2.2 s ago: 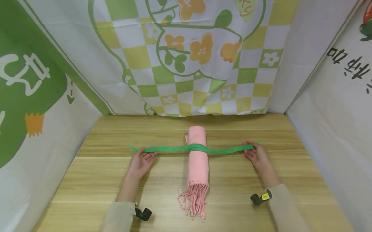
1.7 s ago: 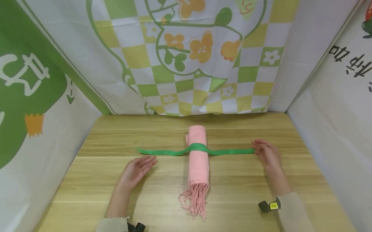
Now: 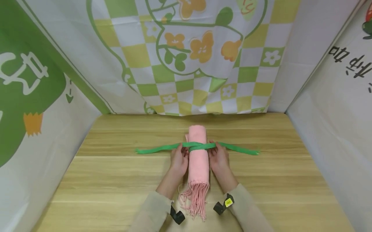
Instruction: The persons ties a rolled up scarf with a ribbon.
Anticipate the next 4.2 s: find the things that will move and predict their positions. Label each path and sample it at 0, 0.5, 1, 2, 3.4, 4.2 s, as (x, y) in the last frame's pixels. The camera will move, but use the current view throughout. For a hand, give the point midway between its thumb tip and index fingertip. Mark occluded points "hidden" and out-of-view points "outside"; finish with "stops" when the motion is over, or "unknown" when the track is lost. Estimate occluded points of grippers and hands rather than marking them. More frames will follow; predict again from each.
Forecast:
left hand: (177, 143) (176, 141) (177, 139) (185, 136) (189, 134) (192, 135)
right hand: (211, 141) (210, 140) (211, 139) (204, 135) (198, 133) (195, 130)

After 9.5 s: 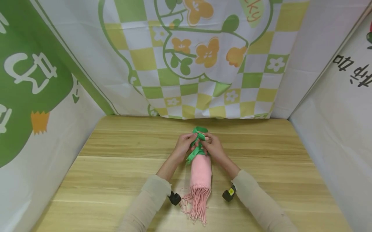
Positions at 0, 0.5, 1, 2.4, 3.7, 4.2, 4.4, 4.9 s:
left hand: (192, 137) (192, 138) (193, 138) (191, 136) (187, 139) (187, 142) (185, 143) (185, 144)
right hand: (194, 139) (195, 134) (201, 134) (205, 131) (210, 137) (210, 141) stops

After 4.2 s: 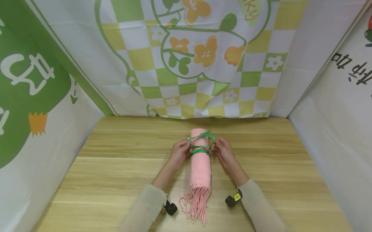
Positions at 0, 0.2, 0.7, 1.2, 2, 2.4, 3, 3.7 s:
left hand: (187, 142) (184, 143) (184, 144) (177, 144) (172, 145) (168, 144) (164, 144) (159, 143)
right hand: (209, 141) (210, 141) (212, 141) (214, 142) (219, 142) (225, 141) (231, 142) (234, 142)

